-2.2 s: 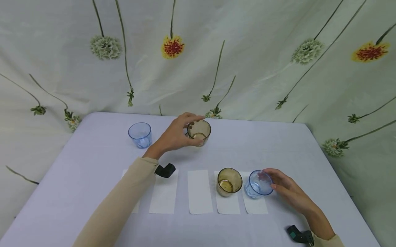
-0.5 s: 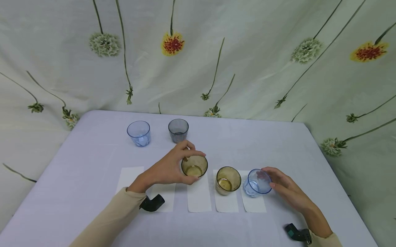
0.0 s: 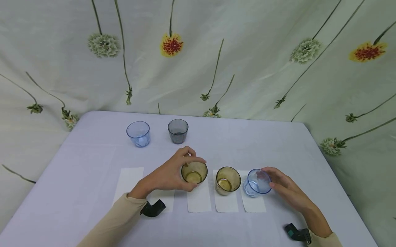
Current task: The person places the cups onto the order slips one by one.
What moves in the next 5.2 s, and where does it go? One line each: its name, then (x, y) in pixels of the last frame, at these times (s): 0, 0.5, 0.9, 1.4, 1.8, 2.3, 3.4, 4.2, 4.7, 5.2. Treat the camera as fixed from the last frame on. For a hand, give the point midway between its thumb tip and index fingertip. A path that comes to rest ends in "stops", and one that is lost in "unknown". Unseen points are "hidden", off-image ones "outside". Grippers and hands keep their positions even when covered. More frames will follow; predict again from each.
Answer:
left hand: (193, 175) (195, 177) (195, 178) (196, 179) (197, 180) (196, 180) (196, 178) (180, 145) (173, 131) (173, 126)

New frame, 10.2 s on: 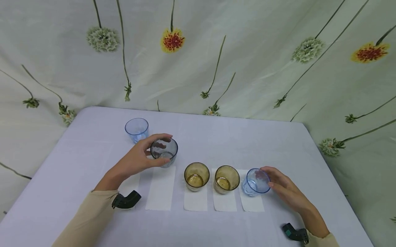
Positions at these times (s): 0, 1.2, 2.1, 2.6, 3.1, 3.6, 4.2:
gray glass cup: (164, 152) (162, 172) stops
left hand: (163, 149) (161, 174) (159, 173) (158, 174) (159, 172) (147, 156) (126, 128)

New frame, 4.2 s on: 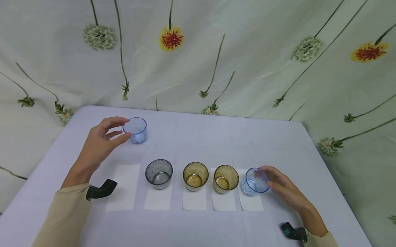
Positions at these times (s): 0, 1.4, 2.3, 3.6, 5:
blue glass cup: (136, 130) (136, 130) (135, 130) (132, 131) (120, 160)
left hand: (123, 128) (137, 121) (136, 122) (134, 124) (127, 157)

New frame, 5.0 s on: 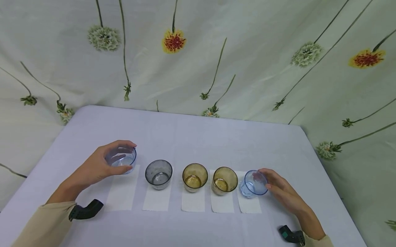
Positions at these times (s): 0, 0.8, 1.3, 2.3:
blue glass cup: (121, 159) (119, 172) stops
left hand: (127, 157) (124, 169) stops

